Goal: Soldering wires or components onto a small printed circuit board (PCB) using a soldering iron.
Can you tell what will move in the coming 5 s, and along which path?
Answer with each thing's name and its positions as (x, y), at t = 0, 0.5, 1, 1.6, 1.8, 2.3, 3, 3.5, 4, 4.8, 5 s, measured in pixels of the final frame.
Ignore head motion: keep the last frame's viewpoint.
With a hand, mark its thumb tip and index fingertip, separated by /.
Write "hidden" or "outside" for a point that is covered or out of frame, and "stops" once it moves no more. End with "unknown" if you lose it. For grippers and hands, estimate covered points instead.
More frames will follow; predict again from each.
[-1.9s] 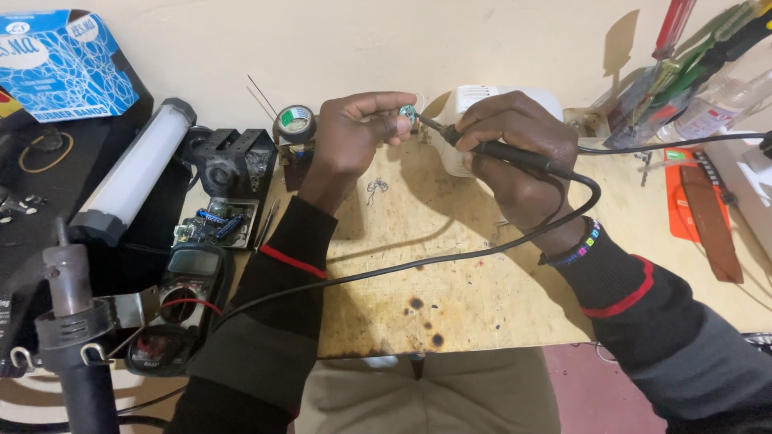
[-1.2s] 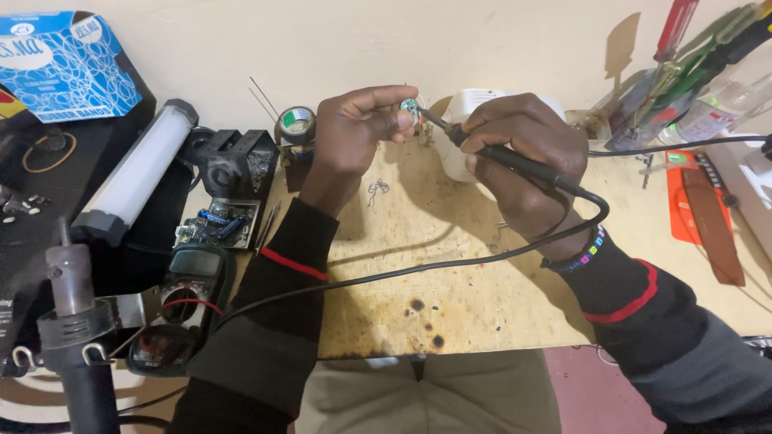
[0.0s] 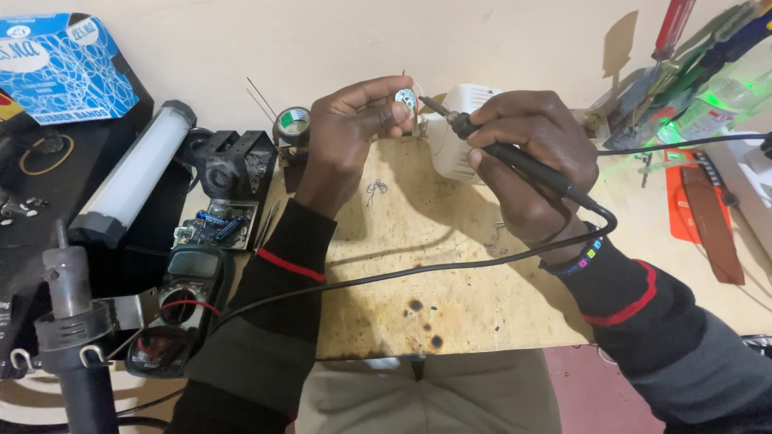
black soldering iron: (507, 153) (503, 149) (502, 146) (507, 139) stops

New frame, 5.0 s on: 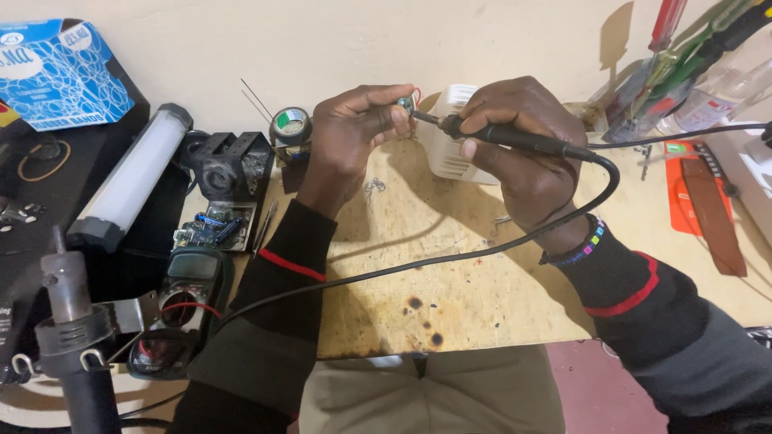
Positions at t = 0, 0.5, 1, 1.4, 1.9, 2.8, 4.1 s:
right hand: (461, 134)/(468, 130) (461, 134)/(469, 128) (460, 134)/(470, 126) (462, 134)/(469, 126) (462, 131)/(469, 123) (461, 131)/(468, 123) (467, 131)/(475, 114)

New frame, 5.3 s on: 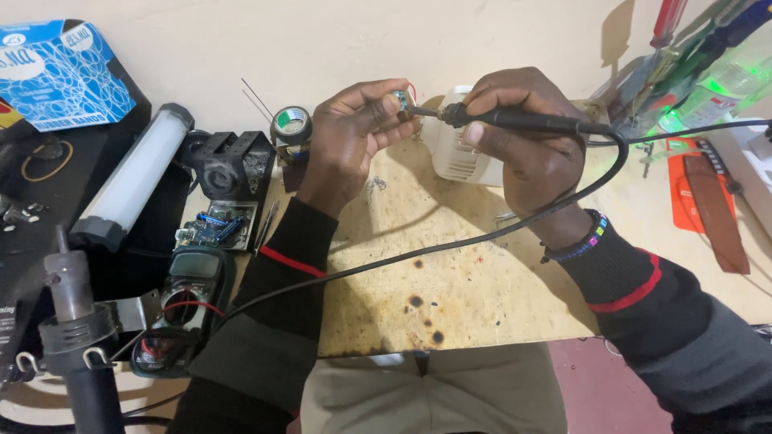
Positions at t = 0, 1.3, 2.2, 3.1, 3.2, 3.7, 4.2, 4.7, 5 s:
right hand: (467, 126)/(477, 111) (464, 127)/(472, 115) (461, 131)/(465, 122) (461, 134)/(468, 122) stops

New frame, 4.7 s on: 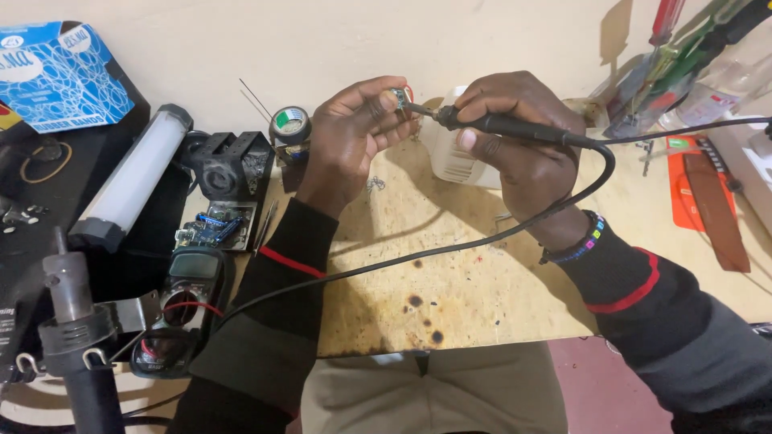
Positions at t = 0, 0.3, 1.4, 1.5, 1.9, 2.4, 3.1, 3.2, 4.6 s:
left hand: (392, 99)/(404, 85) (393, 95)/(403, 82) (390, 95)/(400, 81) (392, 96)/(401, 81) (393, 98)/(399, 80) (379, 95)/(382, 88) (391, 106)/(394, 87) (392, 106)/(396, 88) (395, 108)/(398, 98)

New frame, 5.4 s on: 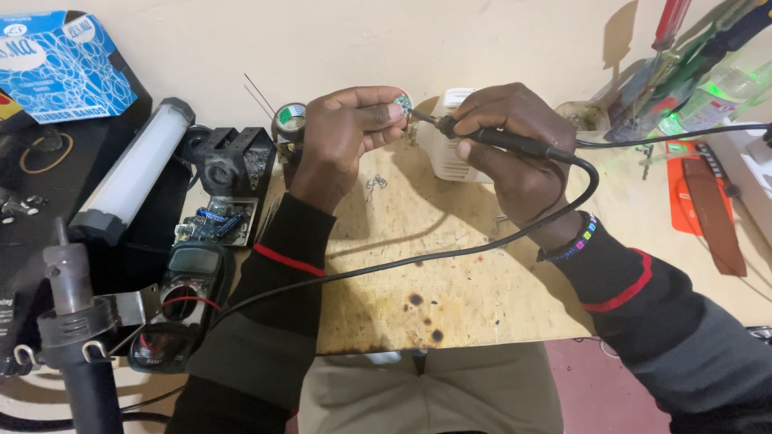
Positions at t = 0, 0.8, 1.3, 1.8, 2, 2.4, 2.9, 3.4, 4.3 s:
black soldering iron: (493, 137) (494, 137) (494, 140) (494, 141) (491, 143) (482, 138) (476, 131) (469, 129) (466, 127)
small green circuit board: (402, 105) (401, 103) (400, 102) (397, 98) (396, 97) (389, 99) (384, 96) (377, 97) (375, 99)
left hand: (395, 106)/(401, 95) (394, 106)/(397, 95) (392, 104)/(399, 94) (393, 101)/(393, 90) (389, 100)/(392, 90) (383, 100)/(384, 90) (378, 101)/(380, 88) (369, 100)/(371, 88) (367, 100)/(370, 87)
right hand: (455, 136)/(460, 129) (456, 137)/(461, 131) (456, 138)/(460, 131) (456, 139)/(461, 133) (452, 139)/(458, 132) (446, 136)/(449, 130) (441, 133)/(447, 126) (433, 133)/(438, 123) (433, 132)/(436, 124)

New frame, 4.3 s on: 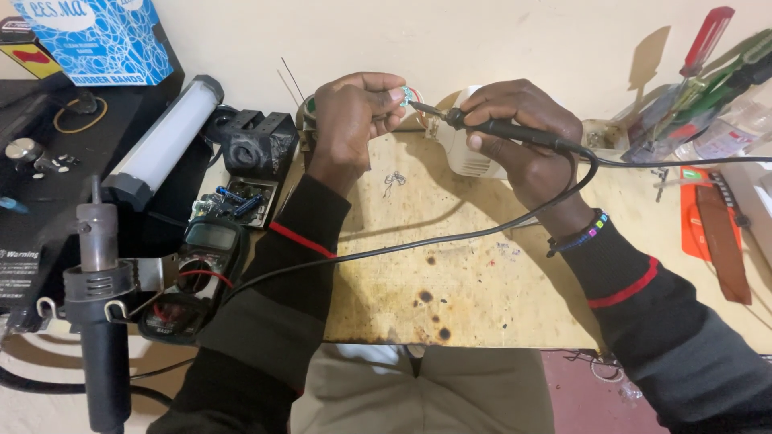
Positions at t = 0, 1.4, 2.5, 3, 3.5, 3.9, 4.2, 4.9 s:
black soldering iron: (499, 128) (511, 117) (517, 116) (557, 89) (256, 137) (225, 176) (217, 166) (213, 188)
small green circuit board: (407, 95) (395, 76) (395, 73) (423, 79) hidden hidden hidden (404, 83)
left hand: (398, 95)/(403, 83) (390, 75)/(389, 60) (389, 68)/(393, 56) (415, 78)/(423, 65) (453, 118)/(468, 101) (449, 116)/(454, 93) (442, 112)/(447, 92) (393, 80)/(409, 71)
right hand: (466, 130)/(470, 123) (476, 125)/(486, 115) (478, 123)/(487, 114) (522, 83)/(537, 74) (245, 144)/(248, 147) (211, 188)/(225, 170) (242, 180)/(240, 175) (473, 95)/(460, 90)

